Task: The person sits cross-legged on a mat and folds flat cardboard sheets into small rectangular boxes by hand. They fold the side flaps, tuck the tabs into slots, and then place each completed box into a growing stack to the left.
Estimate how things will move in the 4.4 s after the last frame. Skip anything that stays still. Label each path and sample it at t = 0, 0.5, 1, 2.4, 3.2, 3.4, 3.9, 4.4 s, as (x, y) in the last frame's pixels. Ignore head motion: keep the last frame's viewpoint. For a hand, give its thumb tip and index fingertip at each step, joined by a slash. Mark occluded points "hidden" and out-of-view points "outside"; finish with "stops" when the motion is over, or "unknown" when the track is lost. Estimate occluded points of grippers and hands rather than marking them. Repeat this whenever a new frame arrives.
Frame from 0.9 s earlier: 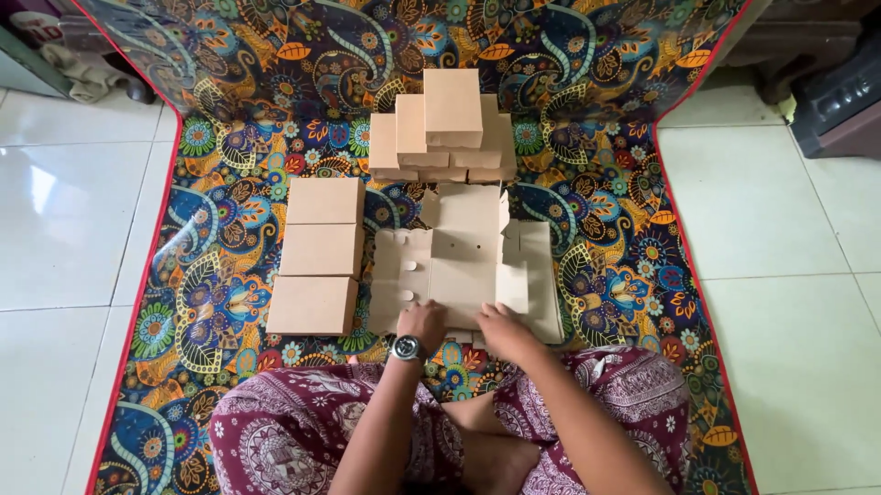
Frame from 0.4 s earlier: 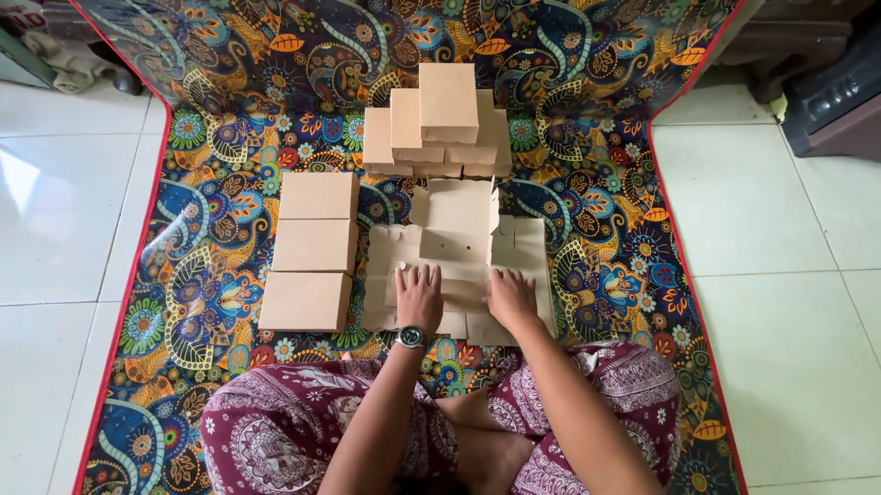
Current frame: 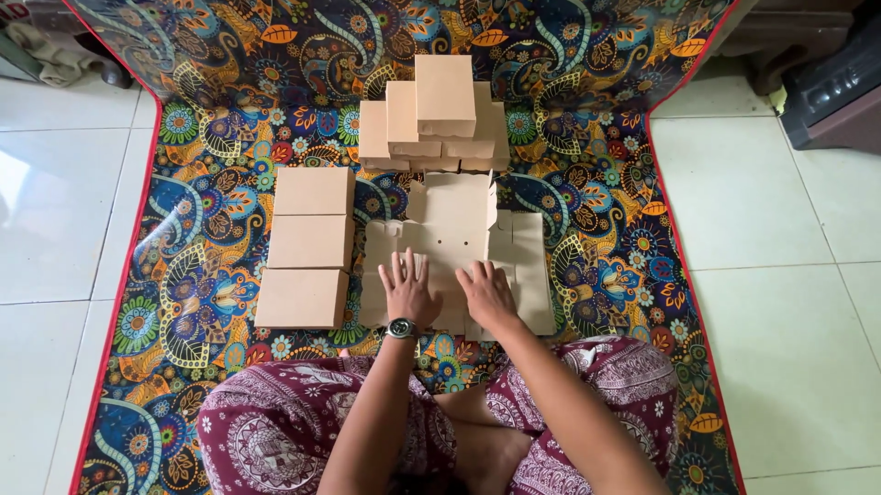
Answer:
flat brown cardboard box blank: (452, 250) (455, 254) (458, 253) (446, 265) (457, 276) (454, 272) (442, 266) (427, 270)
left hand: (436, 295)/(424, 260) (444, 316)/(429, 266) (440, 311)/(439, 277) (435, 282)/(440, 273) (431, 294)/(431, 276) (424, 289)/(421, 272) (434, 278)/(427, 268) (456, 284)/(393, 250)
right hand: (472, 292)/(465, 277) (480, 302)/(456, 275) (473, 303)/(460, 277) (471, 282)/(475, 276) (496, 269)/(495, 248) (486, 277)/(507, 238) (482, 273)/(486, 255) (465, 278)/(465, 261)

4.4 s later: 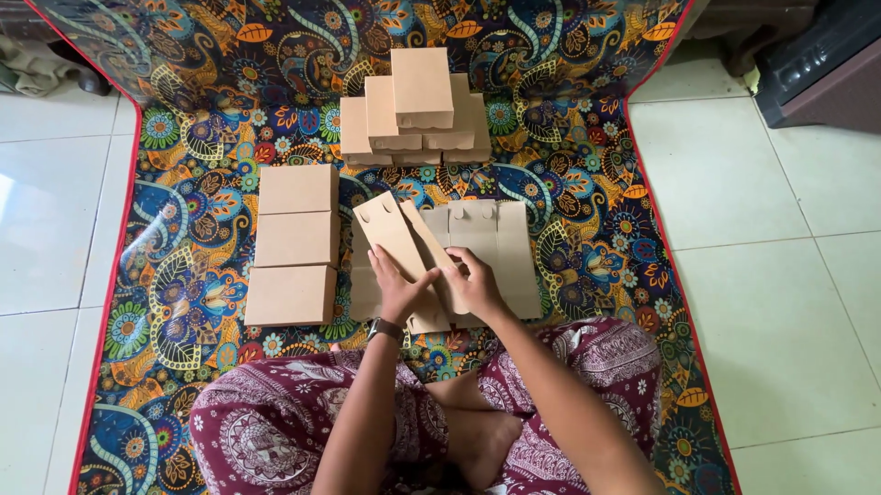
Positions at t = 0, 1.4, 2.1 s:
flat brown cardboard box blank: (410, 261) (451, 271) (439, 260)
left hand: (439, 273)/(375, 243) (434, 286)/(434, 279) (423, 274)/(418, 269)
right hand: (448, 267)/(447, 251) (472, 257)/(490, 239) (472, 258)/(480, 267)

